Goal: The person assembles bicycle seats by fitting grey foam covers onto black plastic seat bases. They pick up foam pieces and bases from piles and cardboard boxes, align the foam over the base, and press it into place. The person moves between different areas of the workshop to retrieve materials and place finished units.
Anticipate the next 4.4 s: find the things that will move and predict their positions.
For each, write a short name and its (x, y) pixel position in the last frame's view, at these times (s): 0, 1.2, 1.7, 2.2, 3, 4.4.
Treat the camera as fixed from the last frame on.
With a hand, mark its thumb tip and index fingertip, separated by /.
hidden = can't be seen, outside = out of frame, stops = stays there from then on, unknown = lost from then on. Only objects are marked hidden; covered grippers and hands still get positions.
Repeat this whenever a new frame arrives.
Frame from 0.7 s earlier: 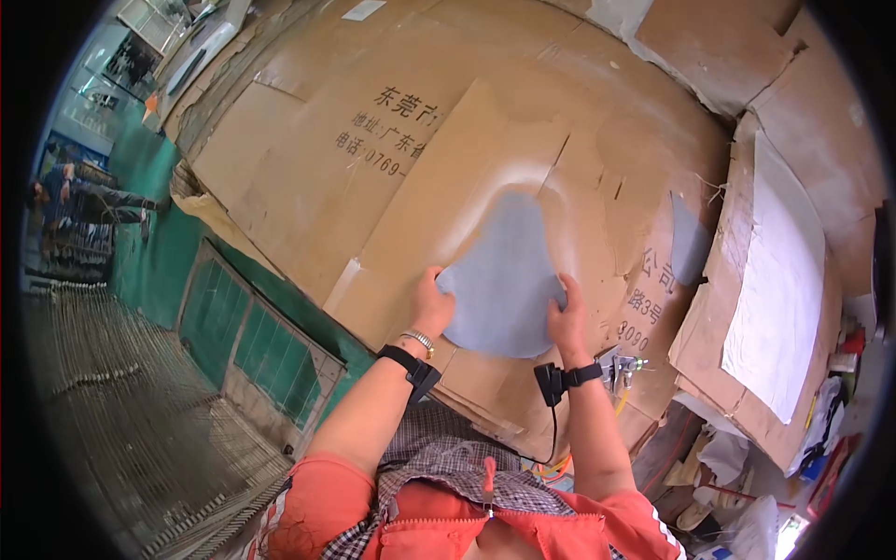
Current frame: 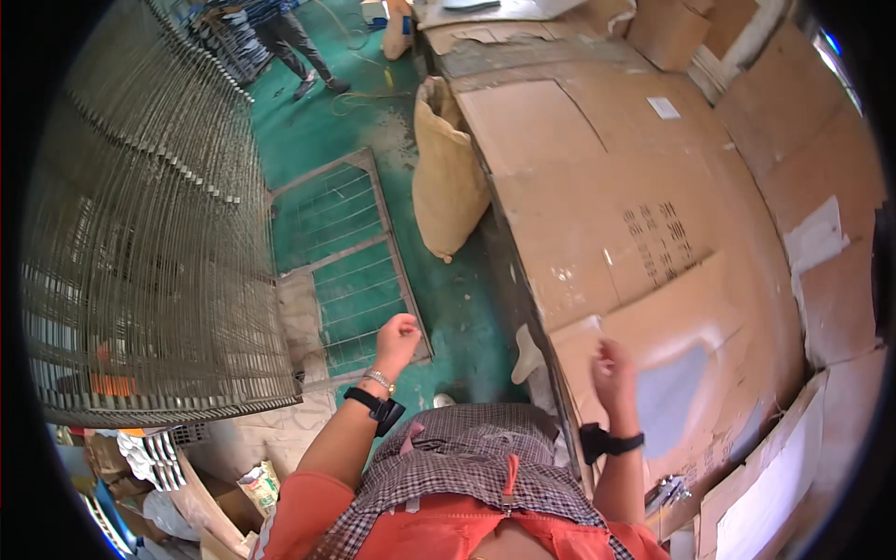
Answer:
tan woven sack: (448, 175) (425, 156) (420, 142) (423, 144) (414, 145) (496, 176)
stack of grey foam seat covers: hidden hidden hidden hidden (436, 165) (670, 419)
left hand: (417, 332)/(412, 320) (392, 156)/(398, 160) (397, 155)/(402, 160) (397, 162)/(402, 166) (388, 169)/(391, 174) (650, 384)/(646, 377)
right hand: (595, 360)/(602, 341) (461, 168)/(468, 159) (435, 186)/(441, 168) (447, 166)/(453, 154) (436, 158)/(447, 144) (708, 432)/(699, 423)

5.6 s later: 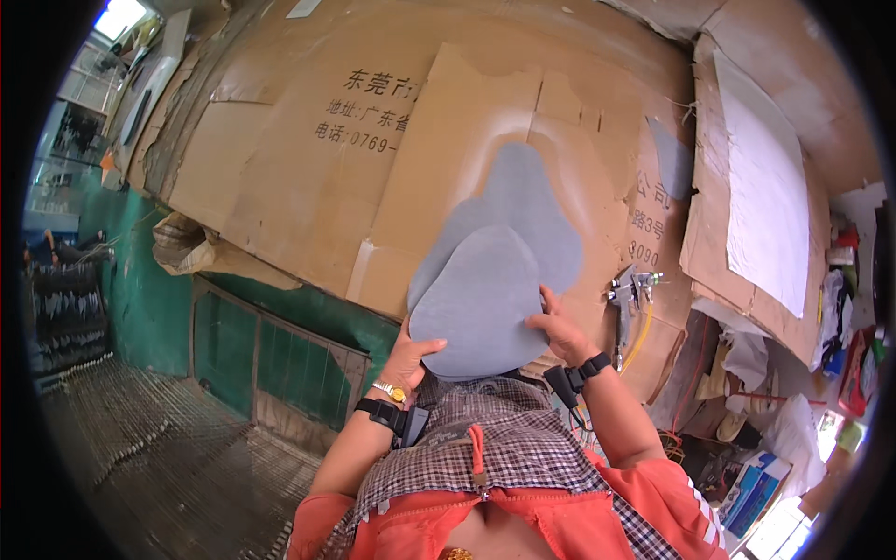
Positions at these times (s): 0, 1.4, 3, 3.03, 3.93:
stack of grey foam seat covers: (476, 297) (470, 299) (587, 243) (570, 236) (530, 218)
left hand: (445, 344)/(432, 310) (442, 348)/(423, 311) (479, 240)/(474, 192) (477, 236)/(474, 198) (477, 219)/(463, 213)
right hand: (525, 316)/(531, 289) (515, 325)/(530, 314) (656, 275)/(664, 219) (642, 265)/(647, 216) (543, 269)/(573, 255)

